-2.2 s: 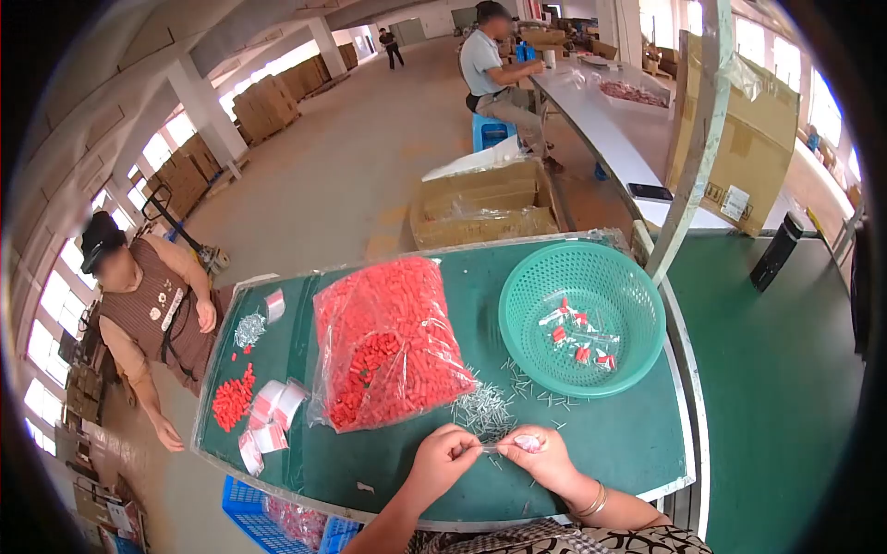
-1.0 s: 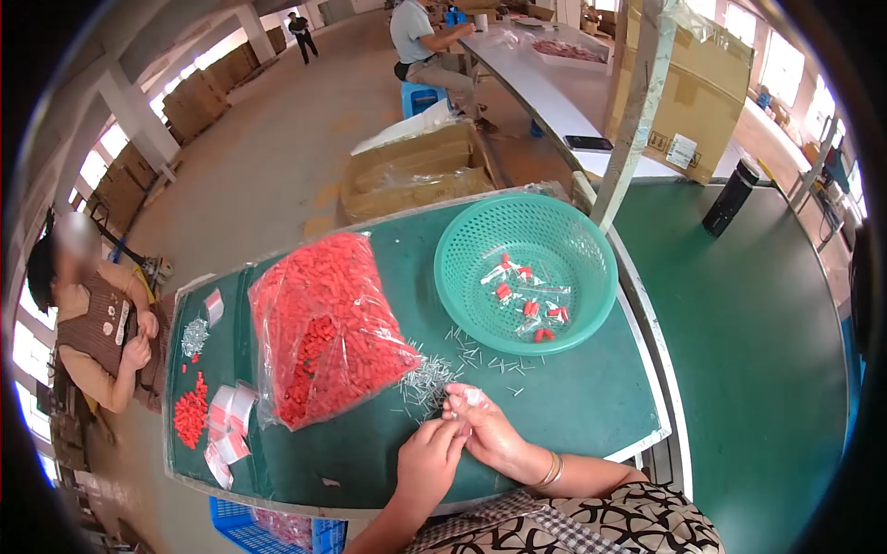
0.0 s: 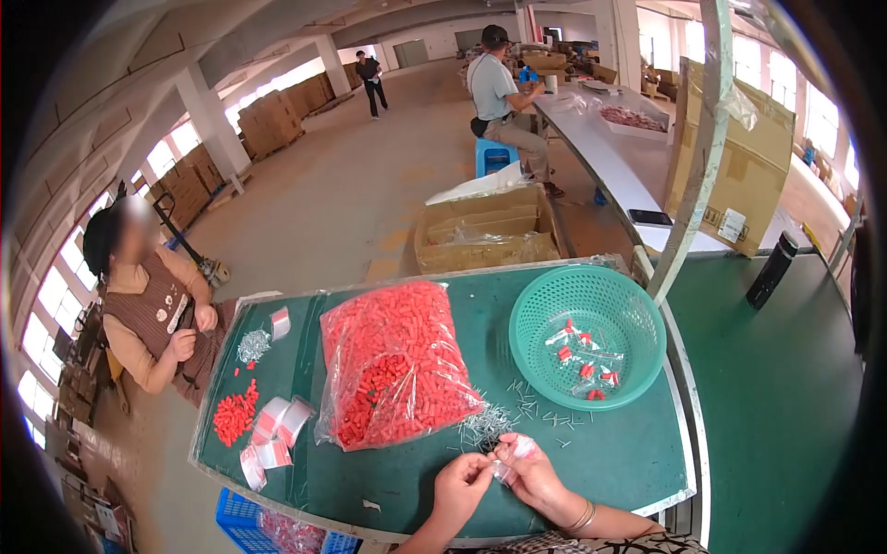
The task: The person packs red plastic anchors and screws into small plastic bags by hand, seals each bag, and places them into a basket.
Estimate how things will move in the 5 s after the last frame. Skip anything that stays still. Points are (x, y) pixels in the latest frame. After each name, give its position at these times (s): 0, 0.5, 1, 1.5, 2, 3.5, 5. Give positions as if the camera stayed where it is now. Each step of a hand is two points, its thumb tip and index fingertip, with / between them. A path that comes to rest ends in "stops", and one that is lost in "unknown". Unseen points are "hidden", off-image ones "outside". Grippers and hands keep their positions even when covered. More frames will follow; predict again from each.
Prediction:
bunch of empty small zip bags: (523, 446) (521, 448) (524, 445) (520, 448) (525, 445) (509, 468) (514, 463)
small clear zip bag: (500, 470) (500, 469) (509, 471) (499, 470) (507, 469) (484, 470) (485, 480)
left hand: (492, 469)/(489, 466) (492, 465)/(491, 459) (507, 473)/(505, 468) (487, 470)/(492, 463) (500, 474)/(499, 465) (472, 472)/(476, 461) (477, 471)/(475, 469)
right hand: (503, 452)/(502, 439) (502, 455)/(504, 441) (508, 450)/(504, 436) (504, 455)/(501, 440) (508, 451)/(508, 436) (483, 476)/(482, 465) (492, 467)/(492, 473)

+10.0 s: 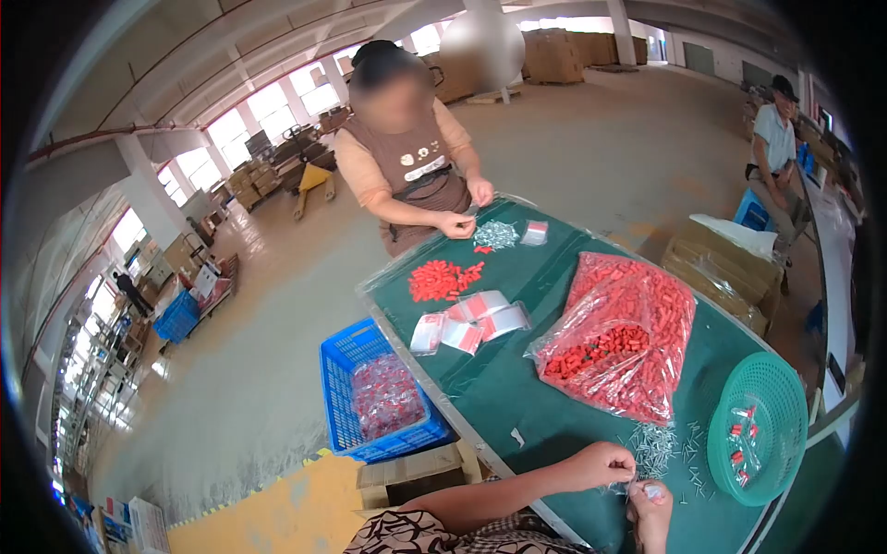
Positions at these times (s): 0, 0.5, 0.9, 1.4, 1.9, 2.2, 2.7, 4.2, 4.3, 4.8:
small clear zip bag: (621, 489) (637, 473) (639, 471) (636, 470) (642, 478) (645, 483) (646, 483) (637, 477) stops
left hand: (629, 476)/(627, 474) (632, 470)/(633, 467) (635, 473)/(635, 470) (628, 473)/(629, 469) (636, 479)/(638, 475) (640, 491)/(638, 489) (639, 487)/(638, 485) (629, 467)/(635, 457) (629, 465)/(638, 445) (632, 483)/(650, 444)
right hand: (634, 489)/(636, 489) (640, 481)/(639, 480) (638, 481)/(642, 480) (635, 483)/(639, 483) (639, 486)/(643, 483) (639, 497)/(645, 502) (642, 495)/(645, 498) (643, 486)/(646, 485) (630, 490)/(647, 470) (618, 500)/(642, 468)

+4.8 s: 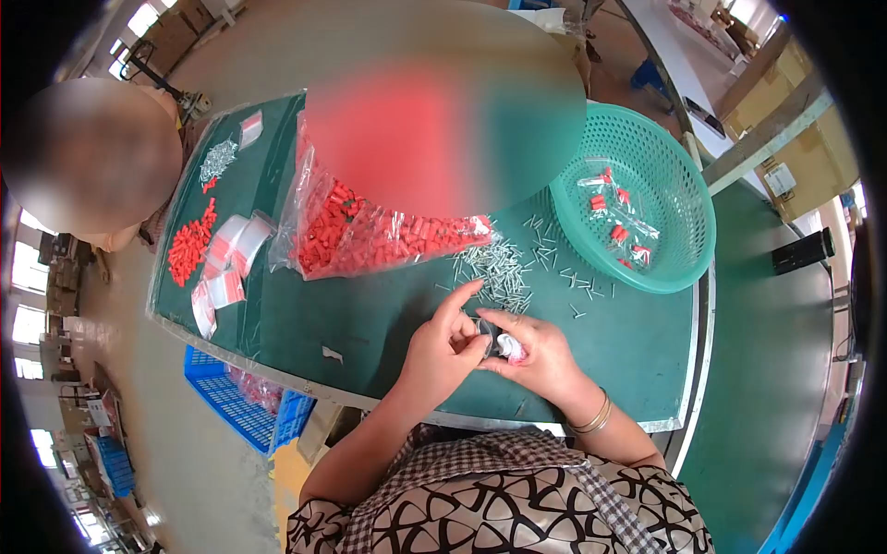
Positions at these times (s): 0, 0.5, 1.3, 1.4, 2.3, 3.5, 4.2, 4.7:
bunch of empty small zip bags: (510, 346) (520, 345) (524, 342) (524, 341) stops
small clear zip bag: (488, 337) (495, 336) (497, 335) (499, 335) (503, 327) (505, 328) (504, 327) (508, 334)
few red plastic anchors: hidden hidden hidden hidden hidden (382, 183) (344, 198) (496, 324)
left hand: (483, 341)/(474, 283) (472, 332)/(469, 291) (458, 278)/(452, 273) (459, 278)/(455, 270) (464, 290)/(464, 286) (379, 189)/(384, 178) (343, 193)/(347, 187) (500, 337)/(512, 321)
right hand: (482, 367)/(484, 316) (488, 365)/(493, 320) (491, 358)/(496, 321) (493, 359)/(498, 321) stops

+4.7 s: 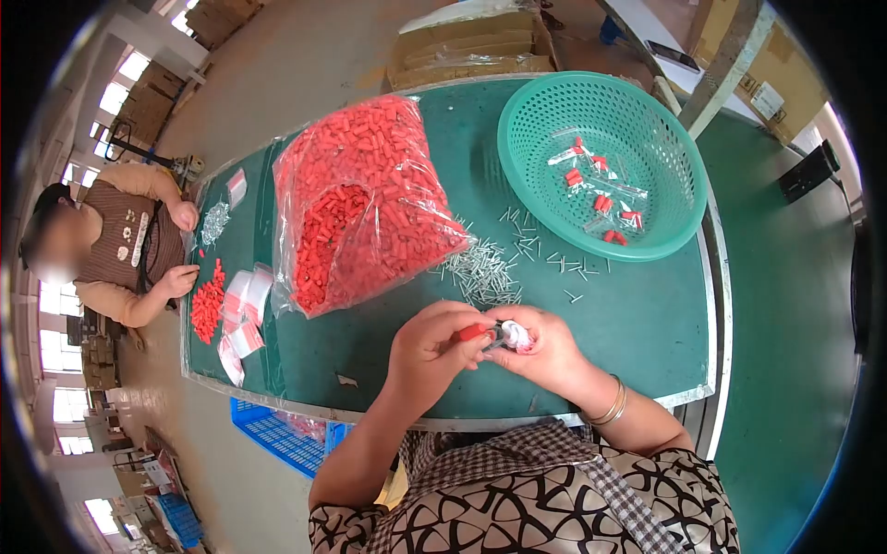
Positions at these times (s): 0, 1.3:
left hand: (479, 343)/(487, 325) (501, 352)/(489, 320)
right hand: (485, 357)/(486, 322) (494, 344)/(503, 307)

